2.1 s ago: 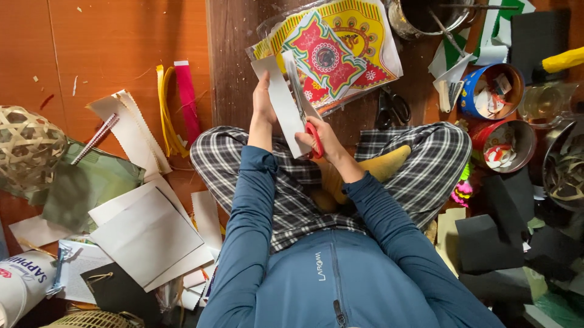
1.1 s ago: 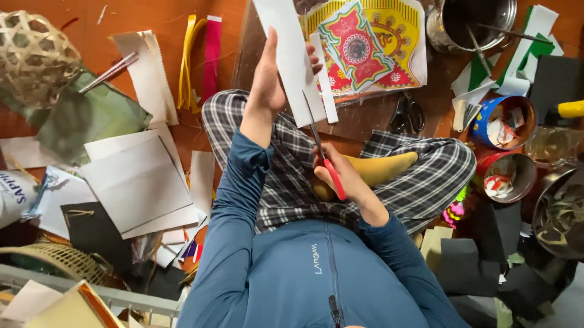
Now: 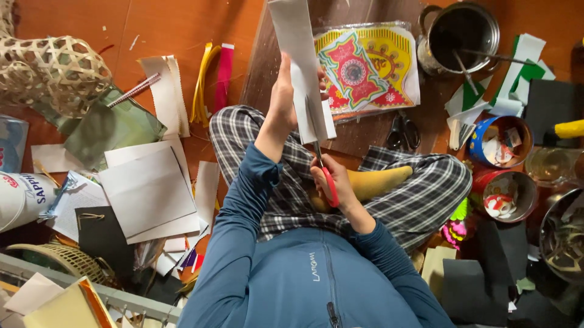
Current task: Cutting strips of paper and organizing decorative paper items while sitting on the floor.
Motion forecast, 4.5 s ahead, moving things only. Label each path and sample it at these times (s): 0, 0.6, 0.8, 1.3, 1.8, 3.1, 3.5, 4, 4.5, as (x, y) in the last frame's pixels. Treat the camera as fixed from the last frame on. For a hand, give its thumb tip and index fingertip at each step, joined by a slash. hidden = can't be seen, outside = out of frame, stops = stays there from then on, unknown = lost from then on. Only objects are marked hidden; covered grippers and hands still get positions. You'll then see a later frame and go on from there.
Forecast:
red-handled scissors: (320, 159) (319, 160) (318, 165) (318, 163) (321, 158) (360, 149) (374, 124) (380, 111) (377, 128)
long white paper strip: (300, 71) (305, 90) (298, 99) (306, 115) (313, 122) (320, 132) (339, 141) stops
white paper offcut strip: hidden hidden hidden hidden hidden hidden (295, 179) (200, 211) (201, 170)
left hand: (280, 54)/(318, 63) (289, 60)/(305, 60) (274, 42)/(299, 29) (286, 63)/(312, 54) (298, 79)/(310, 83) (326, 114)/(332, 117) (310, 118)/(327, 122) (212, 194)/(216, 198) (232, 170)/(225, 173)
right hand: (313, 170)/(313, 170) (308, 165)/(308, 169) (313, 172)/(309, 171) (310, 167)/(311, 167) (306, 160)/(309, 161) (352, 132)/(350, 128) (356, 131)/(360, 117) (364, 114)/(372, 103) (351, 134)/(363, 122)

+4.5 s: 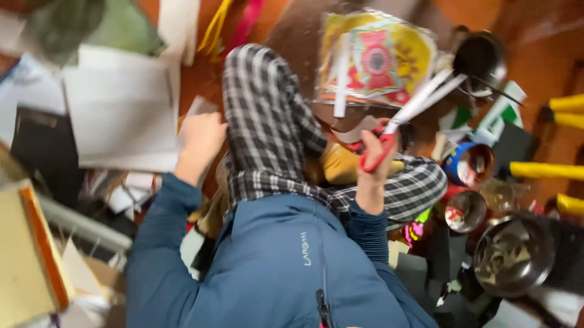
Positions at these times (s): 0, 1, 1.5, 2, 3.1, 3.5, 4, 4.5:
red-handled scissors: (391, 130) (398, 120) (325, 153) (324, 147) (325, 147) (327, 147) (328, 141) (329, 150)
long white paper strip: (351, 135) (335, 100) (313, 72) (314, 74) (315, 80) (320, 107) (323, 125) (327, 133)
white paper offcut strip: (193, 123) (212, 162) stops
left hand: (226, 133)/(218, 133) (335, 105)/(347, 103) (308, 58)/(323, 54) (311, 62)/(326, 58) (310, 54)/(330, 58) (312, 53)/(333, 63) (321, 64)/(341, 68) (328, 73)/(340, 75)
right hand: (364, 129)/(378, 121) (384, 119)/(384, 120) (314, 165)/(316, 151) (313, 156)/(316, 146) (314, 153)/(314, 149) (314, 153)/(313, 145) (314, 147)/(315, 139) (315, 141)/(320, 139)

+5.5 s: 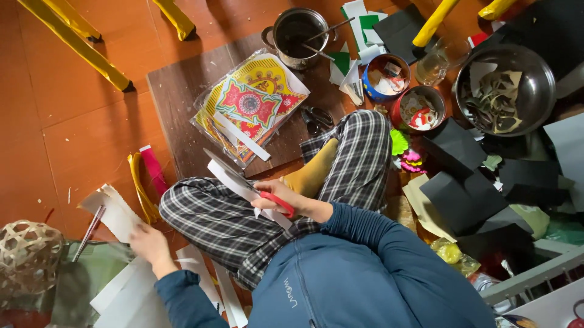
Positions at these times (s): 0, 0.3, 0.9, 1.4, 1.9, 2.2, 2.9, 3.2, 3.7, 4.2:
red-handled scissors: (255, 190) (253, 192) (275, 183) (279, 192) (274, 195) (270, 190) (291, 155) (312, 132) (279, 184) (275, 189)
long white paper strip: (242, 189) (241, 191) (219, 176) (221, 159) (220, 158) (222, 156) (269, 168) (280, 167) (202, 134) (220, 143)
left hand: (143, 222)/(136, 224) (184, 191)/(192, 179) (206, 159)/(205, 156) (228, 163)/(227, 154) (225, 165)/(228, 154) (230, 165)/(224, 153) (264, 179)/(268, 172) (268, 195)/(273, 192) (197, 142)/(213, 138) (202, 135)/(219, 127)
right hand: (252, 205)/(256, 202) (252, 207)/(252, 201) (269, 196)/(268, 188) (278, 209)/(270, 201) (277, 211)/(270, 206) (284, 197)/(272, 206) (278, 177)/(277, 160) (291, 151)/(295, 131) (275, 196)/(273, 188) (269, 203)/(266, 191)

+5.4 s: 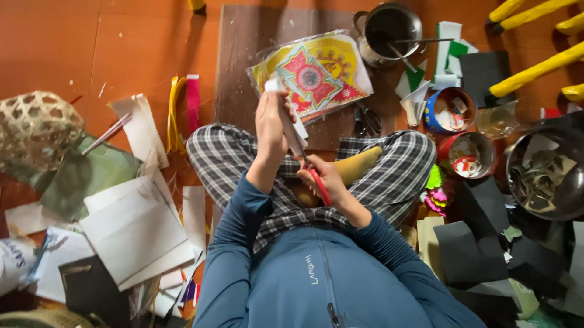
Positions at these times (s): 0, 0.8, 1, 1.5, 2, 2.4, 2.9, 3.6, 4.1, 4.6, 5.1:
red-handled scissors: (308, 165) (304, 165) (304, 163) (303, 165) (318, 172) (321, 163) (320, 166) (317, 158) (317, 152) (333, 146) (312, 159)
long white paper strip: (286, 114) (284, 130) (286, 131) (293, 146) (307, 142) (316, 157) (315, 152) (309, 148) (307, 119) (320, 123) (296, 109)
left hand: (272, 89)/(286, 92) (261, 90)/(275, 93) (262, 92)/(278, 95) (270, 98)/(284, 103) (294, 102)/(290, 104) (305, 111)/(301, 112) (309, 111)/(305, 113) (308, 112)/(305, 115) (307, 124)/(308, 129) (307, 145)/(310, 157) (285, 102)/(297, 119)
right hand: (297, 174)/(301, 169) (290, 176)/(295, 166) (291, 174)/(297, 166) (290, 175)/(296, 167) (303, 172)/(306, 164) (304, 167)/(308, 157) (304, 158)/(309, 160) (300, 158)/(306, 152) (307, 151)/(308, 151) (324, 143)/(321, 142) (303, 166)/(298, 157)

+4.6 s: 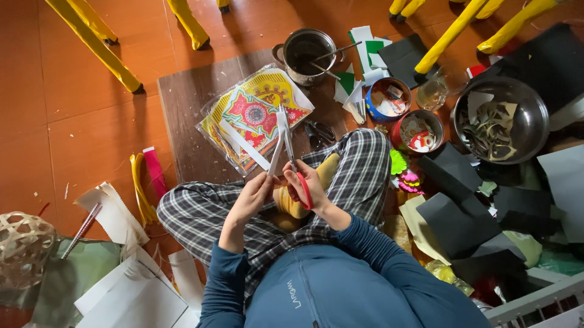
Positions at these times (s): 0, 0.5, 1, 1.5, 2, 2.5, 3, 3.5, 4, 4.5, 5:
red-handled scissors: (296, 169) (280, 188) (281, 199) (279, 196) (280, 198) (282, 198) (287, 200) (288, 199) (286, 193) stops
long white paper strip: (276, 153) (246, 149) (221, 143) (235, 154) (234, 154) (226, 143) (243, 160) (253, 167) (259, 164) (269, 174) (272, 178)
left hand: (272, 177)/(279, 186) (234, 147)/(251, 158) (211, 134)/(221, 135) (217, 140)/(236, 138) (212, 136)/(229, 137) (217, 137)/(231, 138) (219, 137)/(235, 140) (231, 140)/(238, 142) (245, 147)/(246, 148) (254, 152)/(254, 154) (260, 158)/(258, 161)
right hand: (286, 170)/(284, 170) (273, 197)/(268, 190) (273, 210)/(270, 202) (271, 207)/(270, 197) (269, 208)/(274, 202) (272, 209)/(277, 201) (274, 207)/(277, 198) (275, 204)/(280, 200) (272, 200)/(277, 193) (272, 200)/(277, 191) (271, 195)/(278, 190)

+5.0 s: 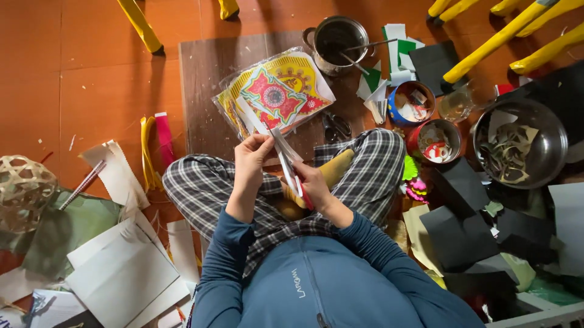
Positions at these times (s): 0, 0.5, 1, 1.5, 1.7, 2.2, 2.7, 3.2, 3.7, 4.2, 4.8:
red-handled scissors: (297, 180) (338, 178) (326, 134) (324, 144) (325, 149) (319, 149) (310, 148) (310, 151) (314, 153) (311, 157) (308, 155)
long white paper strip: (284, 160) (274, 157) (289, 168) (176, 146) (174, 147) (176, 154) stops
left hand: (274, 138)/(271, 140) (246, 162)/(245, 152) (269, 188)/(272, 185) (175, 162)/(175, 154) (181, 169)/(172, 156) (142, 190)/(141, 184) (149, 231)/(117, 225) (152, 236)/(150, 236) (208, 318)/(207, 318) (167, 209)/(161, 206) (122, 176)/(125, 175)
right hand: (280, 178)/(287, 174) (321, 172)/(318, 168) (311, 145)/(314, 133) (313, 148)/(316, 143) (316, 155)/(318, 150) (312, 154)/(312, 150) (304, 153)/(305, 150) (303, 155)/(303, 152) (307, 156)/(308, 153) (302, 159)/(303, 157) (299, 159)/(300, 156)

